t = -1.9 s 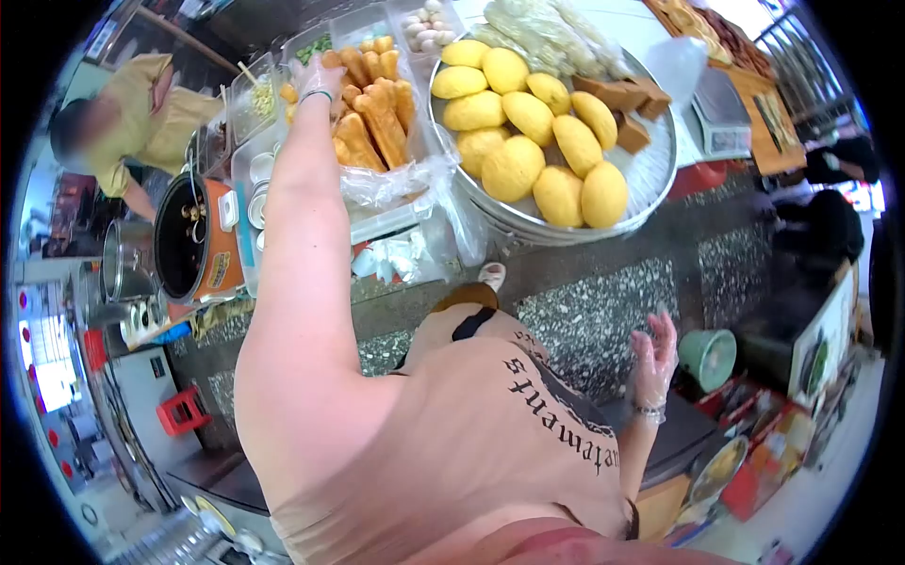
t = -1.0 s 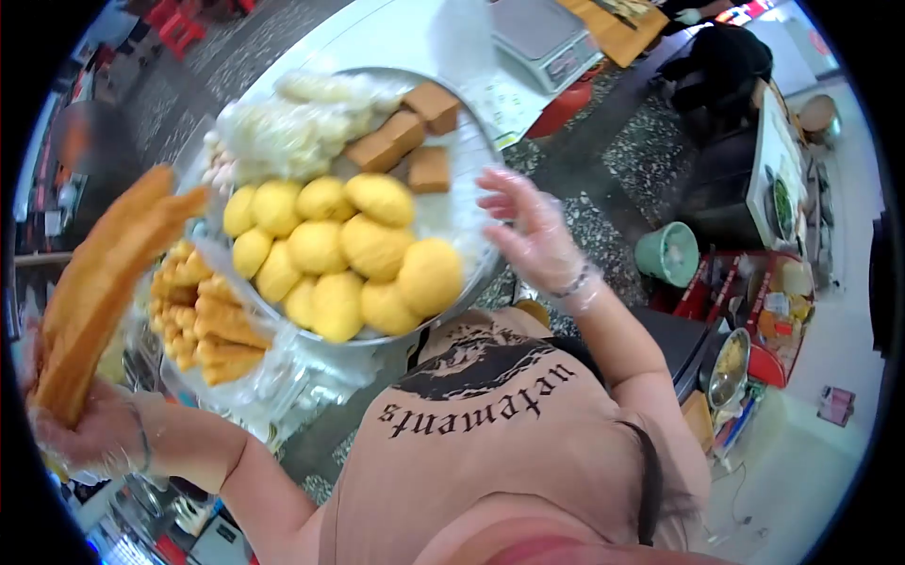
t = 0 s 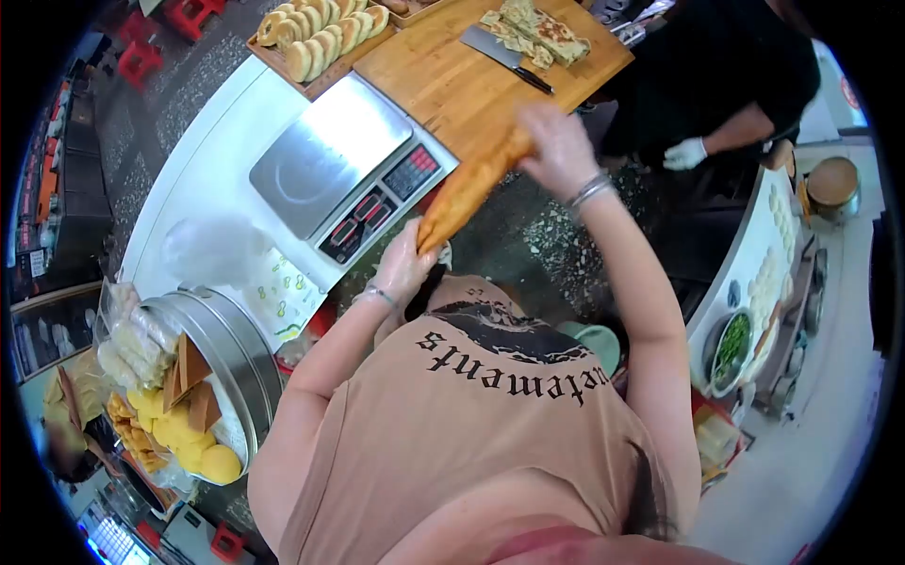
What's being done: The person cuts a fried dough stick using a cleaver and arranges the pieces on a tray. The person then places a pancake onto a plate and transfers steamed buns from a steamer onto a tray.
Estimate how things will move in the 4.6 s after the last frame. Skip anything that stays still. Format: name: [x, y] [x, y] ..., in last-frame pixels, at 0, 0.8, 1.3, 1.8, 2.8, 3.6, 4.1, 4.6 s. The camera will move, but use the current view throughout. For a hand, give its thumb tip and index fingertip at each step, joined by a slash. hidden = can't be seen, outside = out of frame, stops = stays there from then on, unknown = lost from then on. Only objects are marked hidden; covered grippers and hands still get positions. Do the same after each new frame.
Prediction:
fried dough stick: [471, 186] [473, 97] [473, 108] [475, 113] [461, 89] stops
cleaver with black handle: [498, 51] [498, 22] [469, 80] [477, 91] [543, 78] [507, 64] [503, 76] [506, 89]
left hand: [438, 247]/[427, 224] [489, 108]/[461, 91] [486, 109]/[462, 94] [486, 119]/[465, 105] [465, 84]/[446, 85] [542, 51]/[514, 41] [541, 63]/[515, 54] [528, 59]/[523, 70]
right hand: [530, 156]/[522, 113] [530, 33]/[525, 34] [506, 78]/[500, 77] [512, 81]/[507, 79] [550, 72]/[550, 75] unknown

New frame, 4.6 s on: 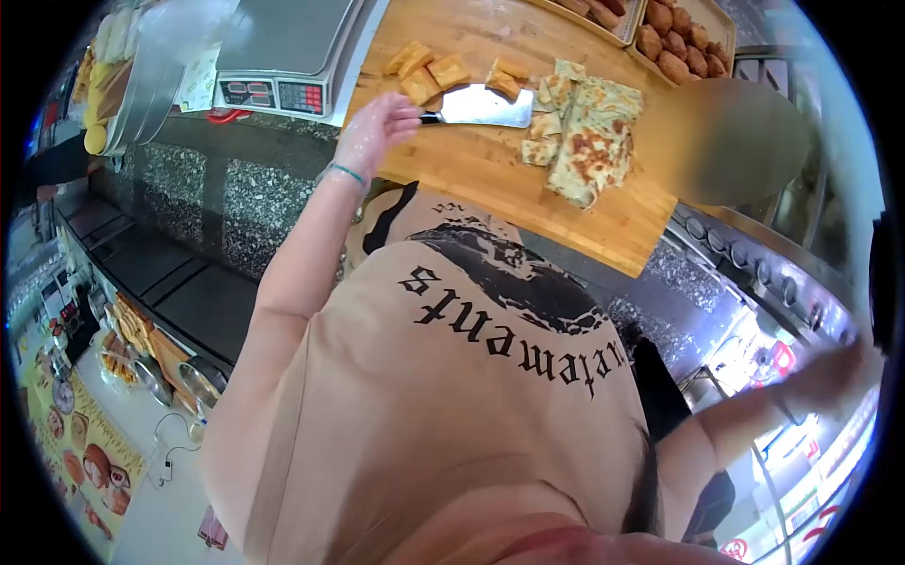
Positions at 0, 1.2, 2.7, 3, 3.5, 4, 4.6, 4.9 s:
fried dough stick: [427, 73] [436, 71] [424, 51] [418, 58] [418, 69] [362, 67] [203, 94] [144, 88]
white rectangular tray: hidden [327, 123] [408, 51] [404, 51] [414, 60] [344, 60] [183, 100] [129, 93]
left hand: [394, 96]/[406, 102] [293, 140]/[301, 123] [383, 73]/[405, 37] [381, 71]/[387, 31] [366, 75]/[371, 70] [295, 77]/[306, 66] [162, 123]/[170, 115] [125, 113]/[131, 103]
right hand: [867, 348]/[868, 320] [419, 76]/[426, 43] [452, 42]/[473, 42] [465, 51]/[476, 52] [472, 62]/[475, 60] [425, 59]/[430, 58] [238, 90]/[241, 74] [165, 105]/[177, 92]

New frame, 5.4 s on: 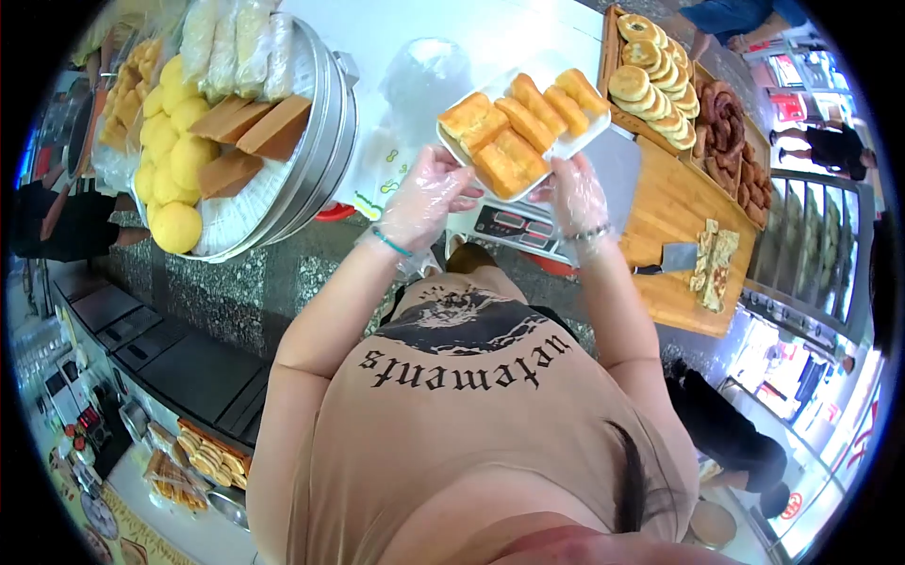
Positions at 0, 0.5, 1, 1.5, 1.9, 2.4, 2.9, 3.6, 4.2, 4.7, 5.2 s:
fried dough stick: [520, 124] [517, 14] [474, 23] [468, 11] stops
white rectangular tray: [523, 127] [515, 15] [472, 23] [468, 12] stops
clear plastic bag: hidden hidden hidden hidden hidden hidden hidden hidden [366, 59] [383, 76] outside
left hand: [472, 168]/[463, 160] [450, 45]/[451, 14] [442, 50]/[451, 30] [443, 58]/[449, 36] [410, 75]/[398, 27] [290, 112]/[332, 118] [287, 75]/[339, 90] [256, 33]/[289, 41] [237, 25]/[272, 15] [395, 54]/[399, 40] [387, 36]/[469, 16]
right hand: [555, 156]/[549, 145] [540, 28]/[538, 32] [495, 30]/[497, 33] [524, 5]/[526, 4] [503, 24]/[500, 11] [285, 114]/[284, 134] [339, 38]/[322, 33] [309, 60]/[329, 35] [255, 136]/[277, 142] [348, 157]/[363, 169] [404, 146]/[412, 151]

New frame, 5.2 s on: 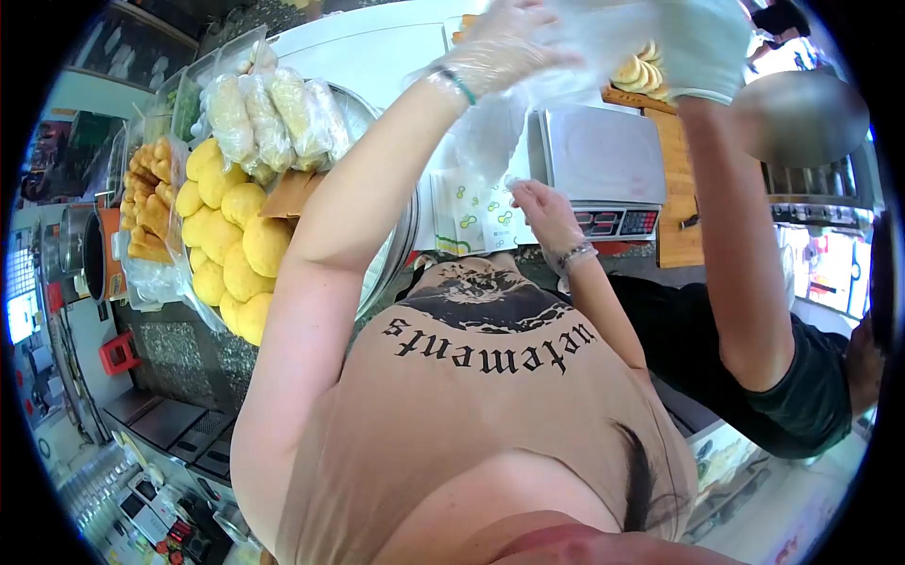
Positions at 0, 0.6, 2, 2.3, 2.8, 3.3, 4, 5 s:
clear plastic bag: [594, 42] [808, 156] [808, 156] hidden hidden hidden hidden hidden
left hand: [496, 100]/[549, 69] [469, 224]/[475, 206] [474, 158]/[422, 107] [484, 168]/[505, 174] [472, 175]/[493, 167] [483, 174]/[515, 170] [511, 248]/[532, 230] [529, 225]/[543, 215]
right hand: [515, 192]/[514, 194] [515, 169]/[527, 142] [470, 162]/[451, 164] [453, 216]/[458, 226] [477, 209]/[461, 187] [490, 194]/[471, 221] [462, 244]/[465, 232] [487, 261]/[473, 265]

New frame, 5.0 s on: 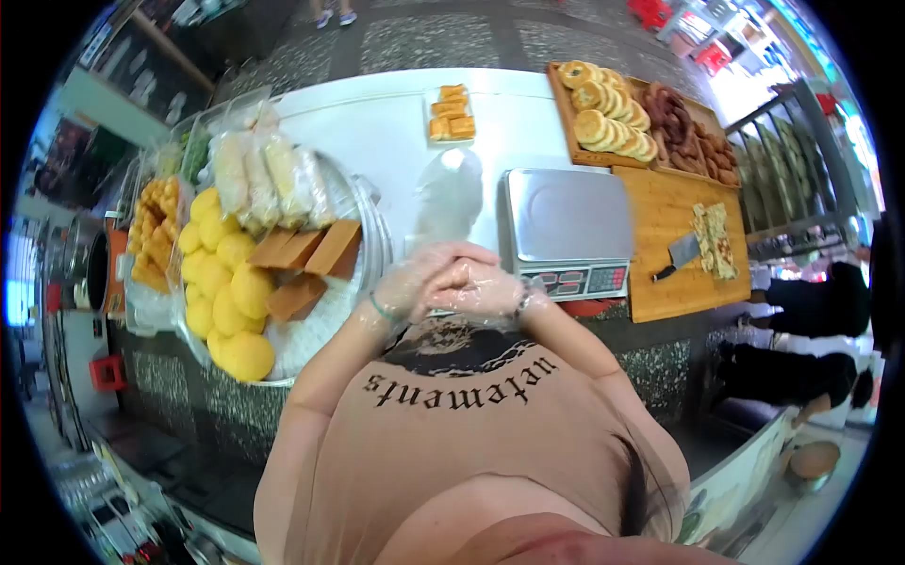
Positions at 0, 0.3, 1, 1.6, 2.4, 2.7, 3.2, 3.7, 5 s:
left hand: [465, 271]/[482, 263] [468, 282]/[478, 255] [455, 226]/[454, 190] [379, 229]/[333, 183] [384, 263]/[365, 274] [400, 257]/[369, 249] [402, 256]/[404, 254] [451, 251]/[458, 234] [464, 309]/[463, 245]
right hand: [432, 304]/[421, 308] [427, 265]/[426, 257] [466, 206]/[465, 176] [493, 262]/[523, 186] [489, 250]/[502, 242] [477, 250]/[495, 243] [479, 252]/[506, 262] [430, 289]/[420, 265] [426, 319]/[412, 274]

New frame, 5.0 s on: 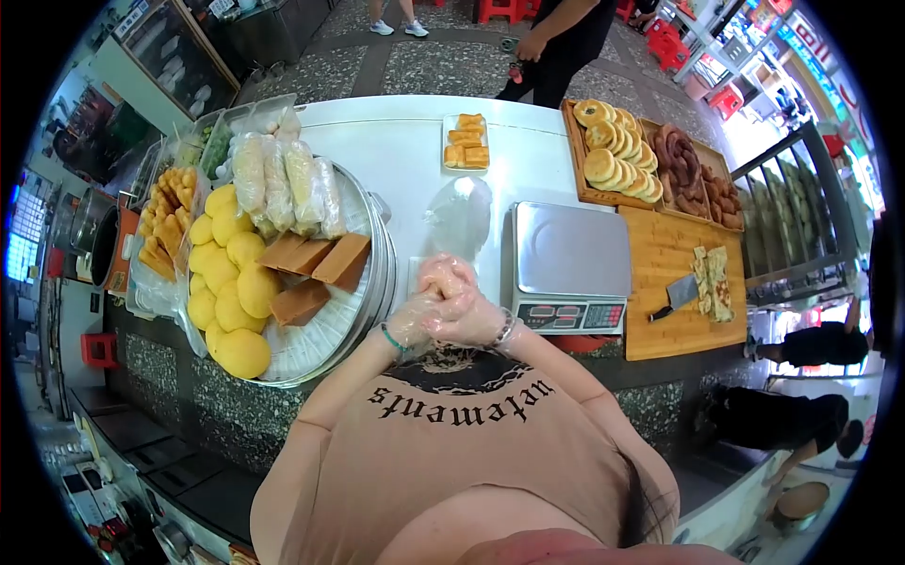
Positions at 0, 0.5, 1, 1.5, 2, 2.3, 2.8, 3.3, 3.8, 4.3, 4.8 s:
left hand: [463, 327]/[468, 264] [422, 283]/[388, 230] [355, 334]/[346, 359] [233, 351]/[241, 356] [222, 349]/[245, 340] [197, 322]/[218, 299] [175, 360]/[163, 320] [162, 351]/[142, 330] [132, 294]/[118, 284] [127, 259]/[122, 231] [333, 266]/[294, 237]
right hand: [426, 328]/[418, 284] [460, 295]/[475, 254] [460, 285]/[487, 286] [320, 326]/[341, 328] [247, 330]/[255, 358] [216, 330]/[211, 329] [186, 375]/[204, 304] [240, 341]/[255, 287] [261, 316]/[269, 277] [439, 223]/[483, 194] [512, 151]/[511, 153]

